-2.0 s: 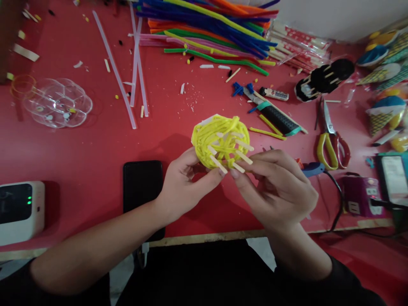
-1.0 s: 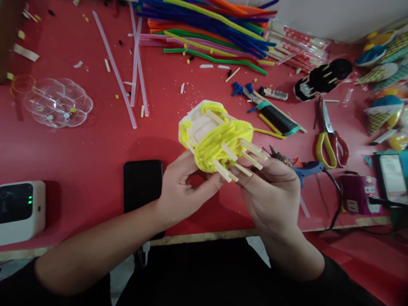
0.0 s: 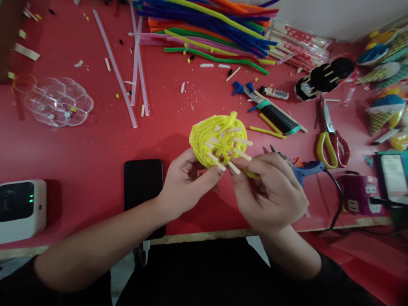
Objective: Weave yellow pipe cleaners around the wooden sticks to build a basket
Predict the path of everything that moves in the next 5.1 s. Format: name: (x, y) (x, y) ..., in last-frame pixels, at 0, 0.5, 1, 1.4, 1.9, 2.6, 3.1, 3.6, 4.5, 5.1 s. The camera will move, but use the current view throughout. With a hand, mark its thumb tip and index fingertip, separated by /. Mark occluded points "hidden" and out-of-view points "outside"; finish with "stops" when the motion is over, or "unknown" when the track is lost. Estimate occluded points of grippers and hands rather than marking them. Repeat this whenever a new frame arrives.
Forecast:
yellow pipe cleaner basket with wooden sticks: (218, 141) (218, 142) (220, 143) (219, 146) (217, 146) (220, 151) (223, 156) (234, 136) (226, 139) (222, 139)
left hand: (238, 169)/(219, 166) (237, 168)/(216, 169) (239, 165)/(220, 170) (231, 170)/(217, 174) (222, 169)/(216, 170) (222, 172)/(219, 174) (223, 176)/(220, 175) (220, 159)/(212, 154) (233, 162)/(228, 158) (226, 159)/(225, 157)
right hand: (235, 167)/(227, 165) (235, 168)/(225, 167) (229, 172)/(223, 172) (231, 173)/(221, 168) (233, 170)/(226, 168) (235, 164)/(246, 152) (237, 169)/(235, 152) (246, 153)/(246, 154) (230, 161)/(229, 156) (227, 161)/(248, 156)

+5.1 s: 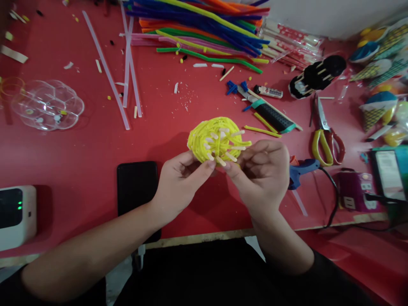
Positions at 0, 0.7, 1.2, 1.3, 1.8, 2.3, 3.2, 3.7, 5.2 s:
yellow pipe cleaner basket with wooden sticks: (215, 140) (214, 137) (217, 140) (217, 143) (212, 157) (204, 154) (209, 152) (210, 139) (214, 147)
left hand: (220, 160)/(219, 158) (217, 154)/(214, 166) (223, 161)/(231, 162) (221, 164)/(229, 167) (206, 183)/(207, 174) (202, 173)/(207, 180) (215, 173)/(211, 180) (222, 174)/(220, 167) (230, 192)/(222, 178)
right hand: (221, 162)/(242, 157) (220, 169)/(216, 168) (228, 160)/(217, 155) (229, 162)/(216, 158) (235, 178)/(217, 180) (220, 174)/(213, 175) (217, 171)/(212, 170) (221, 176)/(219, 177) (222, 177)/(222, 187)

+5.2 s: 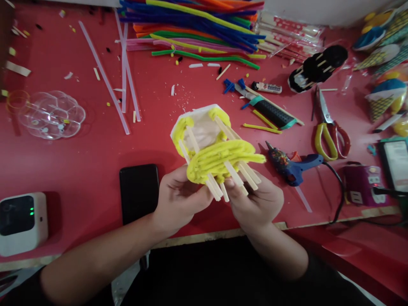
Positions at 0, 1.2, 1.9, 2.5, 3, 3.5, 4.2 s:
yellow pipe cleaner basket with wooden sticks: (210, 149) (223, 146) (219, 150) (210, 145) (211, 146) (211, 145) (214, 146)
left hand: (228, 192)/(218, 180) (211, 167)/(191, 152) (220, 172)/(196, 139) (215, 166)/(188, 144) (217, 169)/(188, 146) (213, 167)/(188, 146) (220, 177)/(192, 148)
right hand: (221, 178)/(221, 188) (220, 164)/(220, 166) (219, 171)/(219, 169) (218, 174)/(211, 170) (221, 174)/(209, 171) (217, 178)/(214, 176) (219, 188)/(218, 178)

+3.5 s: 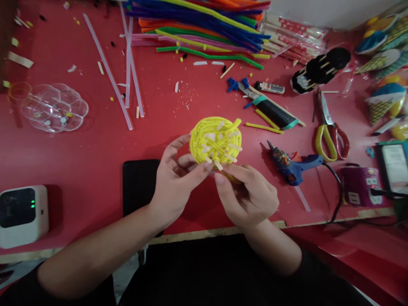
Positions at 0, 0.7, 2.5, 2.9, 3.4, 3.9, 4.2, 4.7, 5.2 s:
yellow pipe cleaner basket with wooden sticks: (215, 141) (219, 141) (198, 133) (202, 136) (202, 134) (202, 135) stops
blue hot glue gun: (292, 164) (292, 164) (272, 199) (261, 195) (262, 197) (264, 196) (267, 195) (274, 193) (280, 193)
left hand: (217, 163)/(192, 142) (224, 172)/(196, 144) (195, 148)/(179, 140) (202, 152)/(178, 141) (205, 155)/(180, 143) stops
right hand: (220, 174)/(218, 171) (223, 183)/(222, 174) (246, 193)/(247, 180) (248, 193)/(243, 181) (249, 194)/(245, 187) (253, 193)/(251, 191) (256, 193)/(254, 193) (260, 192)/(260, 191) (263, 192)/(262, 191)

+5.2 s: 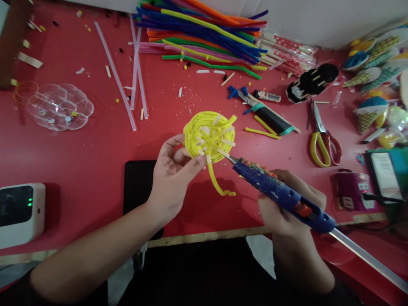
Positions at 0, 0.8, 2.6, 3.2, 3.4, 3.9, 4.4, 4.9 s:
blue hot glue gun: (280, 192) (290, 194) hidden (286, 162) stops
left hand: (210, 157)/(186, 142) (213, 162)/(186, 144) (208, 156)/(188, 145) (207, 155)/(186, 146) (204, 154)/(186, 145) (204, 153)/(185, 145) (207, 156)/(188, 147) (203, 152)/(184, 145)

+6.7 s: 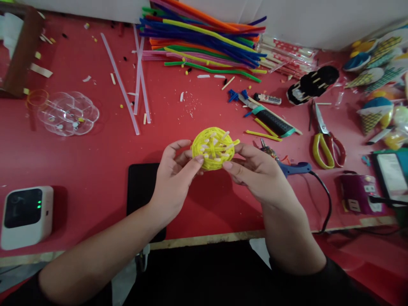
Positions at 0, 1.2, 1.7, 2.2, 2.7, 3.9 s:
yellow pipe cleaner basket with wooden sticks: (213, 148) (214, 151) (217, 149) (223, 141) (223, 146) (201, 134)
left hand: (206, 157)/(189, 147) (220, 168)/(197, 151) (222, 173)/(191, 149) (222, 169)/(211, 162) (225, 173)/(219, 170) (208, 159)/(202, 159)
right hand: (220, 163)/(219, 154) (218, 167)/(220, 158) (224, 171)/(228, 159) (228, 163)/(230, 157) (227, 173)/(233, 163) (227, 173)/(224, 177)

